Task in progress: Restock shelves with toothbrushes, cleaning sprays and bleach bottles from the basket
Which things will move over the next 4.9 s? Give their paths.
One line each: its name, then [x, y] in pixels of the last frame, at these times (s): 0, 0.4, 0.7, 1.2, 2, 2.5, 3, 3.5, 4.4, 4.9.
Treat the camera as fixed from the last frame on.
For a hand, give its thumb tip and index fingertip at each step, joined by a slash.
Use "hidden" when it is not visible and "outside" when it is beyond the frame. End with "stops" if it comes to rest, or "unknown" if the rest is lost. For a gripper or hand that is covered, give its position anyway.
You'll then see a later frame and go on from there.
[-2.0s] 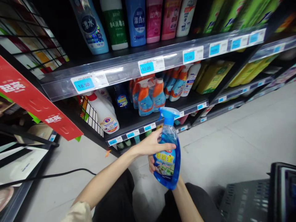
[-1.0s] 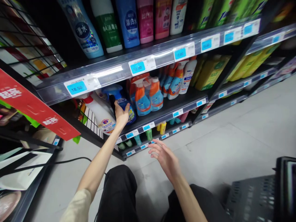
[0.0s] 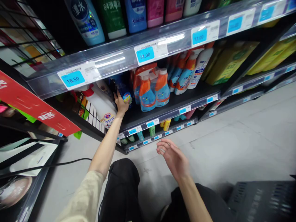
white spray bottle with red trigger: hidden hidden hidden hidden outside outside hidden [206, 165] [173, 158] [176, 156]
left hand: [129, 101]/[120, 92] [128, 102]/[118, 91] [137, 115]/[125, 103] [148, 128]/[141, 113] [146, 129]/[141, 113] [147, 130]/[142, 114] [145, 130]/[143, 114] [143, 127]/[142, 116] [142, 128]/[142, 118] [138, 129]/[141, 122]
right hand: [170, 143]/[162, 141] [169, 144]/[161, 141] [172, 144]/[165, 140] [174, 151]/[159, 148] outside outside unknown

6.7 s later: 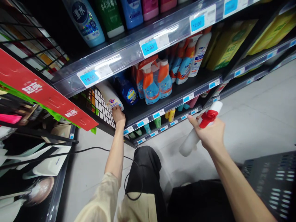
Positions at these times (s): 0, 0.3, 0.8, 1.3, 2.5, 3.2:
white spray bottle with red trigger: [195, 136] [197, 136] [190, 136] [190, 141] [173, 127] [132, 99]
left hand: [118, 111]/[120, 108] [124, 112]/[123, 107] [185, 154]/[180, 135] [181, 153]/[180, 145] [177, 138]/[167, 128] [140, 107]/[128, 104]
right hand: [188, 115]/[198, 122] [188, 113]/[199, 122] [190, 110]/[199, 118] [184, 118]/[191, 122] [171, 129]/[171, 121] [179, 116]/[171, 119]

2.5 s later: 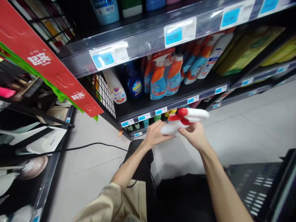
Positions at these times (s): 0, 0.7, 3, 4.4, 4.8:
white spray bottle with red trigger: [176, 125] [137, 91] hidden hidden hidden
left hand: [177, 136]/[169, 125] [144, 101]/[133, 96] [164, 131]/[170, 125] [166, 170]/[165, 169] [165, 169]/[165, 165]
right hand: [175, 127]/[175, 119] [186, 115]/[175, 117] [175, 124]/[174, 124] outside outside

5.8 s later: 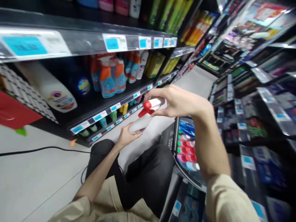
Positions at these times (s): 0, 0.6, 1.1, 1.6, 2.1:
white spray bottle with red trigger: [142, 121] [107, 123] [108, 125] [103, 122] [101, 122]
left hand: [142, 133]/[138, 126] [113, 137]/[109, 130] [117, 139]/[111, 132] [112, 135]/[108, 129] [91, 131]/[83, 124]
right hand: [150, 115]/[147, 104] [108, 107]/[107, 94] [107, 110]/[109, 99] [96, 123]/[101, 117] [98, 124]/[103, 115]

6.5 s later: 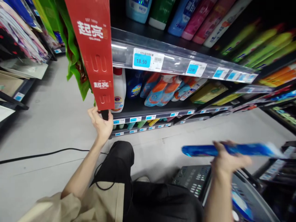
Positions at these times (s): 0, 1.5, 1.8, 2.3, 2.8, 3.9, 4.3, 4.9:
blue glass cleaner spray bottle: hidden [158, 148] [155, 146] [158, 150] [158, 149] [154, 146] [152, 148] [151, 115]
left hand: [109, 114]/[100, 107] [145, 154]/[143, 146] [149, 160]/[142, 144] [153, 174]/[150, 153] [137, 158]/[154, 163] [146, 161]/[148, 154] [136, 152]/[148, 161] [140, 152]/[144, 149]

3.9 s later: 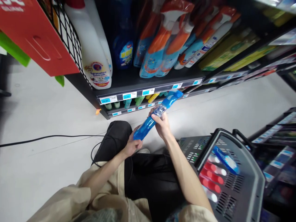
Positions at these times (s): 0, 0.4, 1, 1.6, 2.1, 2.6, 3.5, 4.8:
blue glass cleaner spray bottle: [150, 123] [147, 126] [142, 82] [125, 58] [128, 61] [126, 55] [131, 58] hidden
blue glass cleaner spray bottle: [228, 161] [228, 161] [228, 161] [228, 161] [228, 161] [228, 161] [228, 161] [237, 155]
left hand: [142, 139]/[145, 131] [131, 130]/[146, 138] [135, 130]/[141, 126] [140, 140]/[142, 135] [141, 148]/[143, 143] [140, 147]/[143, 141] [145, 143]/[145, 140] [151, 144]/[150, 141]
right hand: [152, 115]/[154, 111] [148, 117]/[152, 110] [147, 92]/[158, 94] [130, 63]/[131, 51] [130, 76]/[137, 60] [121, 72]/[137, 57] [203, 120]/[209, 113] [230, 164]/[234, 158]

